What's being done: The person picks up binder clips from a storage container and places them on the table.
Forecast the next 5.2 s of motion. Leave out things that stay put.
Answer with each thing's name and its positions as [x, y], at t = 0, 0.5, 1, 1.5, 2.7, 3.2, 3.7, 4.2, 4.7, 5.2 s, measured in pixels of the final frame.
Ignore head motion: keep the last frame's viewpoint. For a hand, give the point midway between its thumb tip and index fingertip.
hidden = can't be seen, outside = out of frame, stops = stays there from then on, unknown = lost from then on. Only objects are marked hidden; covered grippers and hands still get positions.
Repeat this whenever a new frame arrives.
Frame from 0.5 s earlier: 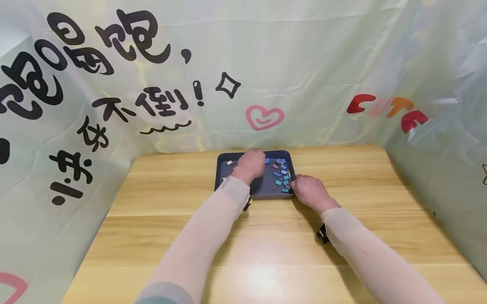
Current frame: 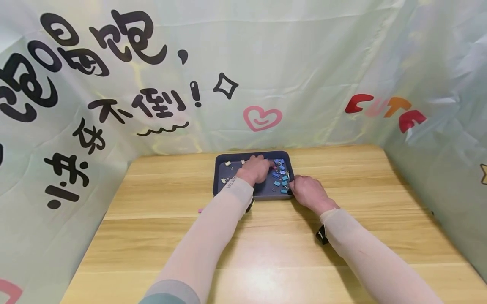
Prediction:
pink binder clip: [275, 167] [265, 172] [267, 173] hidden hidden hidden hidden hidden hidden hidden
left hand: [275, 168] [266, 168] [269, 171] [263, 177] [232, 176] [180, 204] [188, 211] [221, 212] [240, 214] [244, 214]

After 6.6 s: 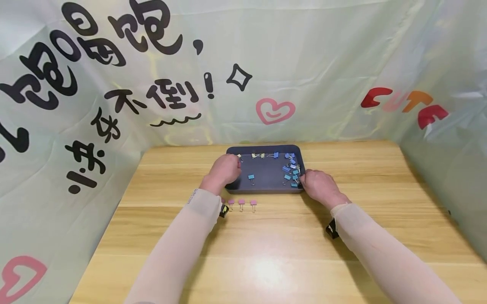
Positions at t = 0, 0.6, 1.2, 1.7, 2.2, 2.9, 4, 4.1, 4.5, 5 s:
left hand: [241, 171] [253, 177] [251, 173] [254, 175] [255, 176] [217, 184] [207, 219] stops

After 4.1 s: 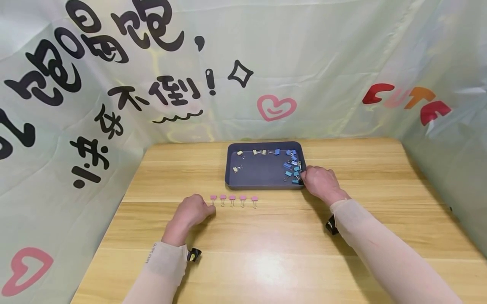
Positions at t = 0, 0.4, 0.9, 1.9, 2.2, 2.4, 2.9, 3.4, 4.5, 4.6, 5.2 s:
teal binder clip: [288, 173] [288, 173] [288, 173] [288, 173] [288, 173] [288, 173] [286, 173] [276, 174] hidden hidden hidden
left hand: [209, 215] [211, 215] [211, 213] [252, 176] [277, 173] [284, 173] [286, 174] [277, 172] [257, 170] [250, 171] [221, 199]

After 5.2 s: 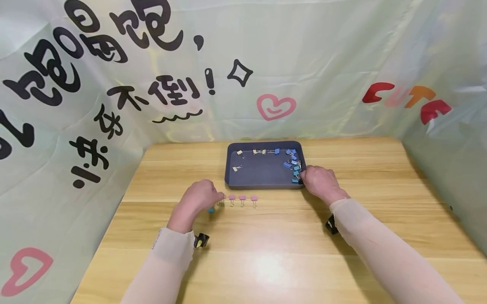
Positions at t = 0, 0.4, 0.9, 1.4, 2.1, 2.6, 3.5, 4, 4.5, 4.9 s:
teal binder clip: [294, 181] [294, 181] [294, 181] [294, 181] [294, 181] [294, 181] [292, 180] [285, 179] [278, 178] [278, 178]
left hand: [220, 199] [221, 210] [223, 213] [224, 215] [242, 189] [288, 177] [285, 176] [292, 177] [274, 168] [275, 172]

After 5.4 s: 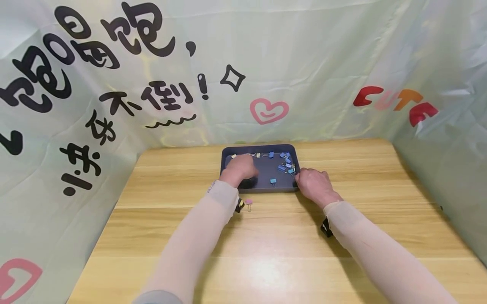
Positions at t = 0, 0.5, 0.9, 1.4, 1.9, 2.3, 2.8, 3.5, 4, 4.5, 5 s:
left hand: [257, 175] [232, 183] [227, 208] [229, 216] [230, 218] [228, 212] [256, 180] [273, 179] [274, 175] [262, 172] [234, 196]

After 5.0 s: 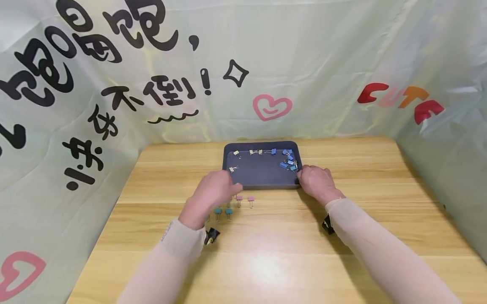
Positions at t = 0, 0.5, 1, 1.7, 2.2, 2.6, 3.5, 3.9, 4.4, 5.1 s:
left hand: [237, 193] [240, 212] [241, 213] [247, 195] [277, 170] [296, 170] [281, 171] [282, 172] [267, 173] [250, 209]

